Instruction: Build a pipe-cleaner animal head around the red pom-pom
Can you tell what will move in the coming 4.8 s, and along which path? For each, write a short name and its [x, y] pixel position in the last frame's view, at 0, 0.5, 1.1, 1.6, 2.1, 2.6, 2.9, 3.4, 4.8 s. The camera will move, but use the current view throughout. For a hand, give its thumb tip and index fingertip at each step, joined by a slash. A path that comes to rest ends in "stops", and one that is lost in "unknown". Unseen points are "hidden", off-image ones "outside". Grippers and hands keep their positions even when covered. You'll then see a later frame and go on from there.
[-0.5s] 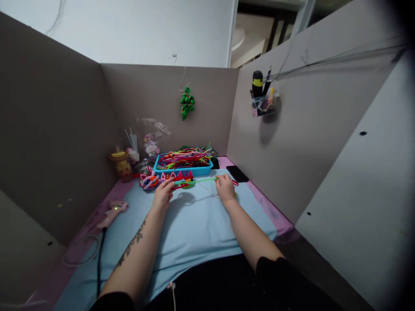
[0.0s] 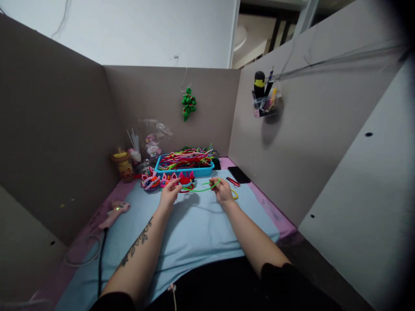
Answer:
green pipe cleaner: [207, 189] [206, 203] [205, 203] [205, 205] [198, 202] [198, 200] [199, 203] [194, 198] [197, 198]
left hand: [183, 185]/[181, 178] [189, 189]/[187, 180] [189, 187]/[185, 180] [190, 187]/[186, 180] [186, 186]/[181, 180] [187, 186]/[182, 180] [190, 188]/[187, 182] [186, 185]/[181, 180] [191, 190]/[186, 181]
right hand: [214, 179]/[210, 181] [203, 185]/[200, 187] [202, 186]/[203, 185] unknown

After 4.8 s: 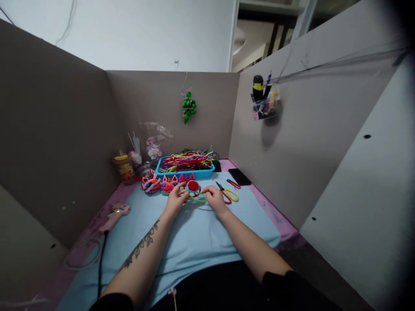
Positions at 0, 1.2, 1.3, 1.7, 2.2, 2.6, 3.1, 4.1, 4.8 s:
green pipe cleaner: [197, 200] [189, 204] [189, 205] [189, 211] [191, 210] [193, 216] [194, 213] [196, 215] [196, 217]
right hand: [208, 193]/[202, 194] [201, 192]/[202, 191] [201, 192]/[202, 191] [198, 194]/[198, 194] [201, 194]/[199, 191] [201, 194]/[197, 192] [197, 196]/[198, 192] stops

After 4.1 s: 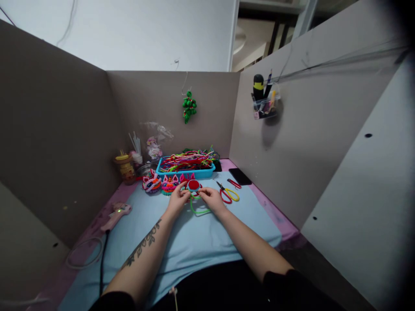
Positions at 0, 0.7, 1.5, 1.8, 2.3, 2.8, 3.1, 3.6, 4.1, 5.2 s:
green pipe cleaner: [196, 214] [197, 216] [202, 216] [203, 213] [202, 212] [202, 210] [201, 205] [201, 207] [198, 208] [204, 193]
right hand: [200, 193]/[197, 193] [197, 195]/[198, 191] [199, 194]/[198, 193] [199, 192]/[202, 190] [199, 193]/[198, 193] [198, 193]/[202, 191] [200, 192]/[201, 191] [201, 194]/[200, 193] [199, 195]/[197, 192] [189, 211]/[188, 214]

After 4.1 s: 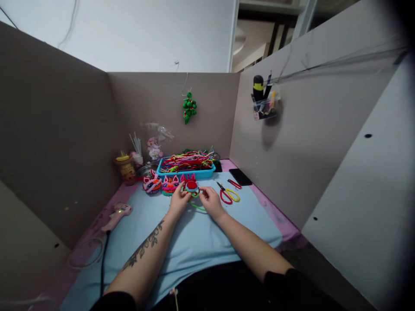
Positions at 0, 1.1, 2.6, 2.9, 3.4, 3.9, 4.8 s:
green pipe cleaner: [198, 208] [204, 194] [209, 197] [209, 198] [210, 195] [203, 191] [199, 188]
left hand: [193, 193]/[185, 181] [187, 188]/[184, 181] [195, 193]/[195, 188] stops
right hand: [199, 196]/[197, 192] [189, 212]/[189, 215] [199, 194]/[199, 199] [201, 193]/[200, 193] [201, 193]/[200, 194] stops

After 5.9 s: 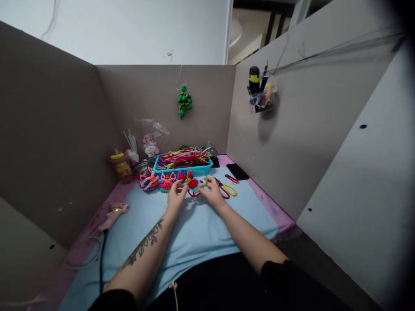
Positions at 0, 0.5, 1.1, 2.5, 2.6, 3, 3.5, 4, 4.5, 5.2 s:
green pipe cleaner: [200, 175] [194, 181] [192, 180] [192, 181] [193, 181] [191, 180] [192, 182] [191, 182] [192, 181] [191, 178]
left hand: [188, 186]/[184, 181] [192, 189]/[189, 182] [192, 189]/[189, 181] [196, 191]/[189, 182] [196, 191]/[189, 182] [192, 189]/[187, 181] [193, 190]/[188, 182] [194, 190]/[190, 182] [195, 190]/[188, 180] [191, 189]/[184, 180]

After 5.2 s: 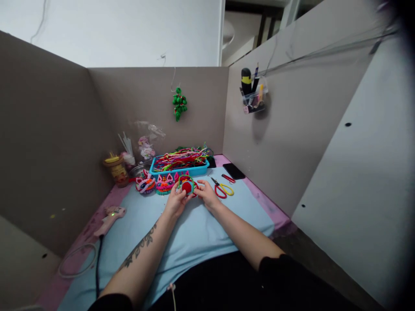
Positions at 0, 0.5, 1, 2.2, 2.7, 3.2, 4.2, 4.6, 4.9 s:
green pipe cleaner: [187, 179] [189, 179] [187, 179] [191, 183] [211, 181] [189, 185] [187, 184] [186, 185] [181, 188]
left hand: [188, 190]/[181, 182] [190, 191]/[186, 185] [189, 189]/[186, 185] [189, 190]/[184, 182] [187, 189]/[181, 182] [186, 188]/[182, 184] [189, 189]/[185, 186] [191, 192]/[188, 185] [195, 199]/[194, 187]
right hand: [194, 190]/[198, 183] [194, 190]/[199, 183] [194, 190]/[199, 183] [198, 191]/[199, 190] [212, 177]/[213, 179] [195, 193]/[195, 190] [193, 190]/[195, 194] [195, 190]/[196, 194] [197, 192]/[194, 192]

